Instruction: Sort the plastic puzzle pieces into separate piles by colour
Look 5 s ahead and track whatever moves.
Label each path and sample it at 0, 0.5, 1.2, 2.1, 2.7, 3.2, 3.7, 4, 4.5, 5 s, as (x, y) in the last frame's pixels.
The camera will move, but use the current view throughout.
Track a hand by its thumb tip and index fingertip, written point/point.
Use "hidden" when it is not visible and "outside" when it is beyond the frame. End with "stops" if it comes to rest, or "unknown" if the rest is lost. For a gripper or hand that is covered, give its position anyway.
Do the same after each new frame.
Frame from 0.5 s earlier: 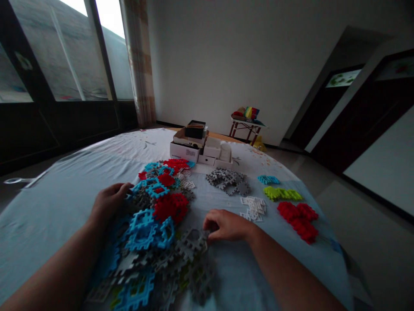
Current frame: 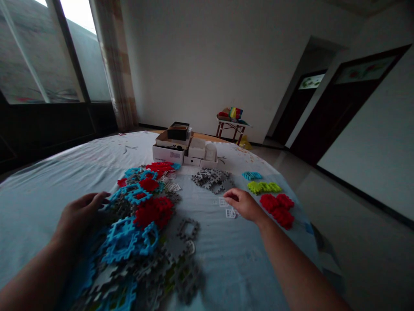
small white window piece: (190, 247) (190, 247) hidden (185, 244) (221, 193) (226, 199) stops
white square lattice piece: hidden hidden hidden hidden hidden (158, 291) (158, 291) (163, 271) (178, 219) (178, 218)
grey puzzle piece: hidden hidden hidden hidden hidden (181, 197) (181, 197) (181, 197) (181, 197) (193, 185)
left hand: (107, 194)/(108, 197) (110, 181)/(109, 180) (186, 266)/(200, 239) (188, 254)/(194, 244) (225, 187)/(220, 187) (199, 235)/(200, 227) outside/(170, 280) (160, 279)/(172, 269) (177, 215)/(175, 211) (201, 177)/(196, 179)
right hand: (226, 200)/(223, 198) (220, 208)/(216, 207) (208, 221)/(204, 221) (208, 222)/(205, 222) (206, 232)/(202, 232) stops

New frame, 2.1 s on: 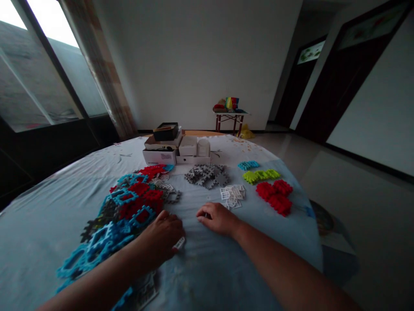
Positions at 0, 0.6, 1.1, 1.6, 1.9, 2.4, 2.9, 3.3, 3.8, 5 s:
small white window piece: (179, 244) (213, 188) (218, 193) stops
white square lattice piece: hidden hidden (149, 292) (149, 292) (153, 273) (168, 221) (183, 214) stops
grey puzzle piece: hidden hidden (173, 197) (173, 197) (173, 197) (173, 197) (183, 184) (190, 174) hidden hidden
grey puzzle piece: hidden hidden hidden hidden hidden hidden (172, 196) (172, 196) (173, 195) (185, 168)
left hand: (179, 253)/(185, 243) (213, 182)/(210, 182) (182, 236)/(186, 227) outside/(159, 281) (148, 282)/(162, 270) (163, 217)/(165, 213) (188, 176)/(185, 177) (187, 166)/(183, 168) (170, 202)/(172, 201) (188, 161)/(186, 166)
right hand: (199, 220)/(197, 219) (197, 230)/(195, 230) stops

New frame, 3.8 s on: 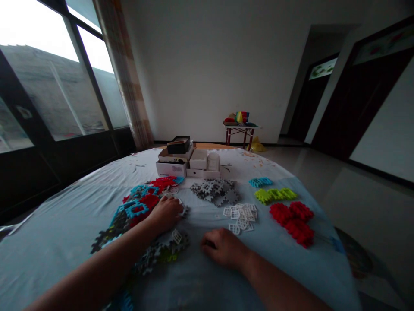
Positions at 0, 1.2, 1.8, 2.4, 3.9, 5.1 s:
grey puzzle piece: (182, 210) (196, 182) (199, 187) hidden hidden hidden
grey puzzle piece: hidden (190, 218) (190, 218) (187, 209) hidden hidden
red gear piece: hidden (171, 224) (171, 224) (171, 224) (173, 219) (267, 204)
left hand: (179, 218)/(180, 216) (199, 176)/(196, 180) (190, 213)/(193, 200) (186, 215)/(186, 201) (180, 215)/(171, 213) unknown
right hand: (205, 250)/(201, 250) (204, 249)/(202, 248) (204, 248)/(201, 249) (205, 248)/(201, 249) (205, 250)/(201, 250) (259, 212)/(265, 194)

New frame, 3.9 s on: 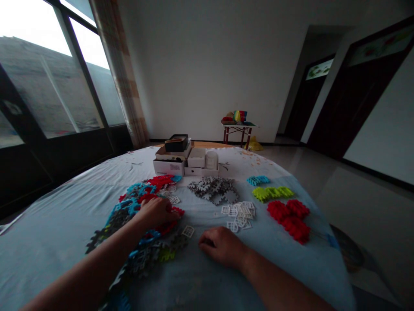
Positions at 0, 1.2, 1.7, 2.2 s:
red gear piece: (171, 217) (265, 201) (293, 218) (292, 228)
right hand: (203, 248)/(199, 248) (257, 209)/(263, 192) (294, 221)/(302, 210) (226, 228)/(223, 215)

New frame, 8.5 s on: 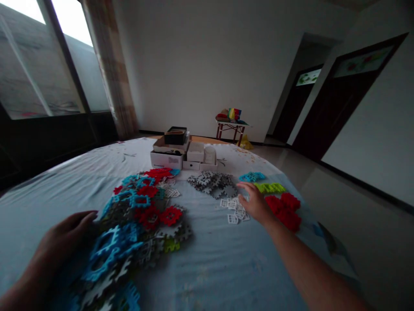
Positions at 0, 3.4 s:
red gear piece: (171, 216) (272, 202)
right hand: (241, 194)/(238, 186) (270, 200)/(268, 194)

